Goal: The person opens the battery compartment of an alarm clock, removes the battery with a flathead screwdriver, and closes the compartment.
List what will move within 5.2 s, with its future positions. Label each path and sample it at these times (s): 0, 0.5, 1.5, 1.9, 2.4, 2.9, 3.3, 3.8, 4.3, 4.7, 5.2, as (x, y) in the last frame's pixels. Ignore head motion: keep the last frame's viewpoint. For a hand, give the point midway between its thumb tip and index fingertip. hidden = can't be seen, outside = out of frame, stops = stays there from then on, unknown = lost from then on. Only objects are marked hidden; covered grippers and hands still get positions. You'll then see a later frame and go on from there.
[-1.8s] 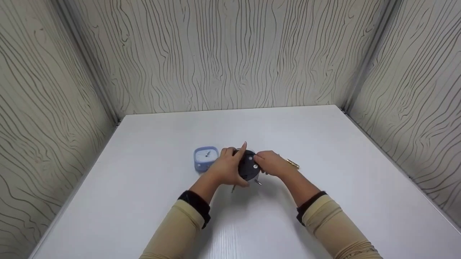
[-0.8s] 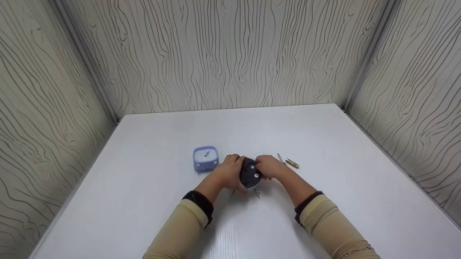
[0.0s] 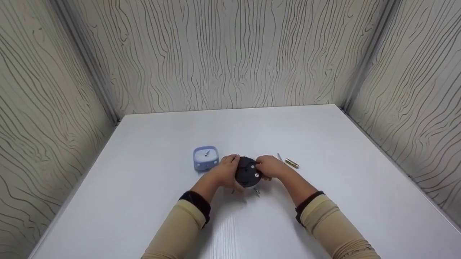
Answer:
black battery cover: (247, 182) (244, 181) (243, 182) (243, 181) (243, 180) (242, 180) (242, 178) (241, 174) (261, 152) (280, 146) (305, 160)
right hand: (262, 174) (262, 175) (249, 180) (248, 184) (248, 187) (248, 186) (252, 184) (253, 180) (270, 159) (291, 151) (314, 166)

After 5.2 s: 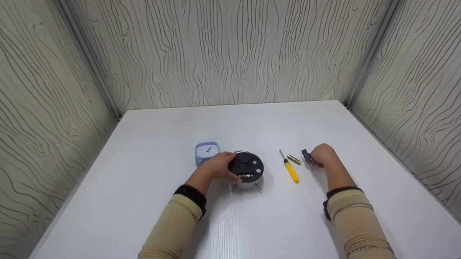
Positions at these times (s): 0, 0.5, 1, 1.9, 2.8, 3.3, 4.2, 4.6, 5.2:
black battery cover: (307, 156) (308, 167) (307, 167) hidden (307, 169) stops
yellow-handled screwdriver: (290, 168) (290, 168) (290, 168) (290, 168) (290, 168) (290, 168) (282, 168) (282, 162) (270, 154)
right hand: (317, 162) (318, 172) (316, 173) unknown

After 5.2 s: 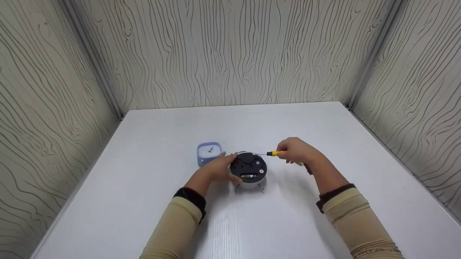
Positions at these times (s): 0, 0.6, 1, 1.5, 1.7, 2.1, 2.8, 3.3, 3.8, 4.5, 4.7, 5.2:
yellow-handled screwdriver: (276, 153) (275, 163) (276, 165) (274, 164) (274, 165) (276, 165) (278, 167) (279, 169) (273, 169) (270, 168) (270, 167) (278, 163)
right hand: (283, 163) (284, 169) (284, 171) (282, 172) (282, 172) (284, 172) (287, 174) (286, 176) (282, 176) (279, 174) (278, 172) (286, 168)

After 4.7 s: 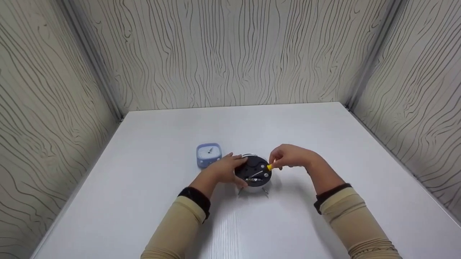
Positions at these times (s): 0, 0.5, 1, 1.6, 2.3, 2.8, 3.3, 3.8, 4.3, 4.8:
yellow-handled screwdriver: (269, 168) (277, 164) (279, 161) (277, 154) (267, 154) (269, 153) (273, 153) (271, 153) (277, 154) (281, 158)
dark AA battery: (254, 180) (251, 178) (255, 177) (261, 168) (256, 161) stops
left hand: (253, 178) (250, 176) (247, 177) (243, 185) (256, 200) (255, 183) (250, 172) (251, 176) stops
right hand: (277, 173) (285, 169) (286, 167) (283, 162) (273, 161) (277, 159) (282, 159) (281, 159) (284, 161) (288, 165)

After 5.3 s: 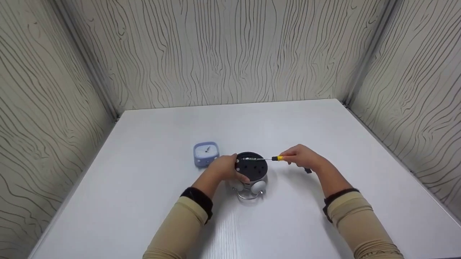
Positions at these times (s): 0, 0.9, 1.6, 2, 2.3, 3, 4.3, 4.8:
yellow-handled screwdriver: (279, 158) (279, 155) (284, 153) (278, 161) (277, 166) (280, 172) stops
right hand: (285, 165) (285, 162) (292, 161) (287, 167) (286, 172) (285, 177) (262, 162) (261, 166)

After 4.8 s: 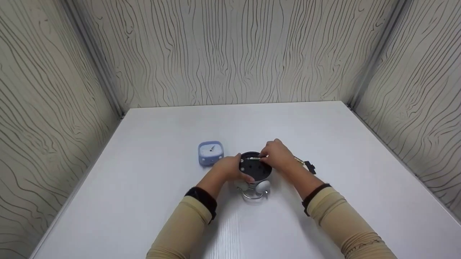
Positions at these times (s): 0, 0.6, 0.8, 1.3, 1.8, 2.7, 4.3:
dark AA battery: (254, 158) (255, 158) (255, 158) (255, 158) (256, 159) (262, 154) (290, 159)
right hand: (266, 166) (267, 165) (267, 165) (268, 165) (266, 166) (271, 161) (301, 167)

